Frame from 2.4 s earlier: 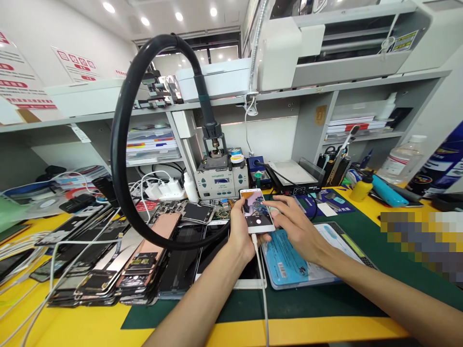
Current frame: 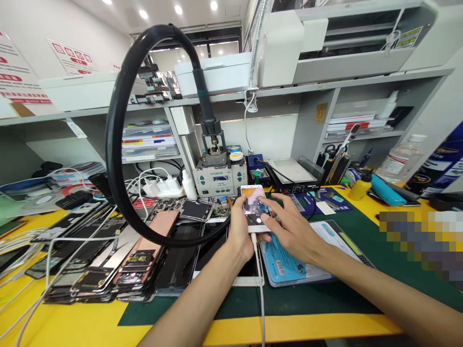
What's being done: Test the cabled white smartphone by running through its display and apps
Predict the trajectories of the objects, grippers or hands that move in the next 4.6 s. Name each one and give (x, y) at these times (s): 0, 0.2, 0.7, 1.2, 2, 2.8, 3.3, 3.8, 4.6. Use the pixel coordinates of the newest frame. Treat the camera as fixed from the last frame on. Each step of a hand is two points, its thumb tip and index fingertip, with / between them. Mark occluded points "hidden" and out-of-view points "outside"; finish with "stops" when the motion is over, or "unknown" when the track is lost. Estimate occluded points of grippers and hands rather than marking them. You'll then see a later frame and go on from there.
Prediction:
white smartphone: (256, 209) (256, 209) (256, 209) (256, 209) (255, 209) (266, 205) (268, 205) (269, 207) (269, 200)
left hand: (249, 196)/(267, 202) (249, 195)/(268, 201) (249, 194)/(269, 201) (249, 194)/(269, 201) (247, 195)/(268, 202) (251, 191)/(273, 190) (254, 192)/(275, 188) (255, 193)/(278, 191) (258, 189)/(285, 197)
right hand: (266, 215)/(260, 200) (266, 214)/(261, 198) (268, 214)/(264, 198) (267, 214)/(263, 198) (267, 214)/(263, 199) (281, 202)/(277, 193) (280, 201)/(272, 196) (279, 201)/(272, 198) (284, 206)/(268, 184)

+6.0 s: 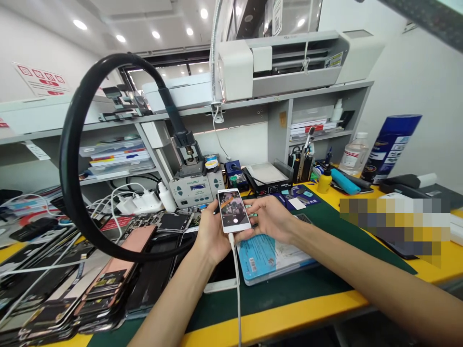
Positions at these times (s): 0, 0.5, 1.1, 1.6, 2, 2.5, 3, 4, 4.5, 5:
left hand: (222, 200)/(242, 205) (225, 201)/(246, 206) (232, 202)/(249, 208) (222, 201)/(246, 203) (224, 203)/(246, 204) (228, 213)/(245, 205) (230, 227)/(246, 205) (225, 202)/(251, 203) stops
right hand: (249, 214)/(240, 208) (251, 214)/(244, 207) (252, 212)/(243, 204) (245, 214)/(235, 205) (246, 226)/(232, 205) (250, 223)/(232, 203) (249, 224)/(234, 204) (242, 227)/(235, 206) (241, 228)/(235, 205) (248, 228)/(233, 204)

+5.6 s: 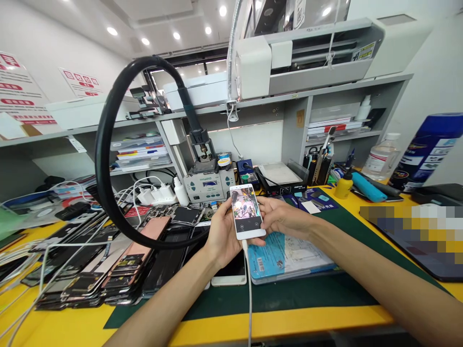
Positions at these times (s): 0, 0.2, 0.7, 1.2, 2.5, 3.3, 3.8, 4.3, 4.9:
right hand: (263, 229)/(243, 204) (261, 228)/(242, 204) (256, 225)/(242, 205) (253, 225)/(242, 204) (260, 228)/(243, 204) stops

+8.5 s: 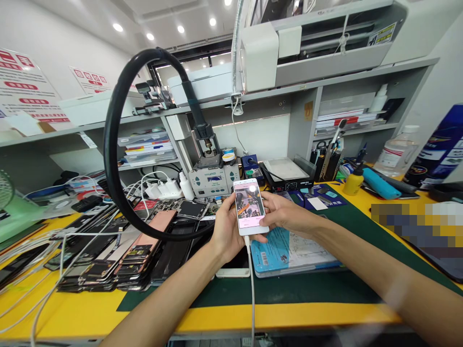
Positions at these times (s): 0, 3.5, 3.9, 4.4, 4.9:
left hand: (238, 195)/(263, 201) (247, 215)/(261, 203) (232, 194)/(259, 198) (232, 191)/(258, 197) (242, 196)/(266, 201)

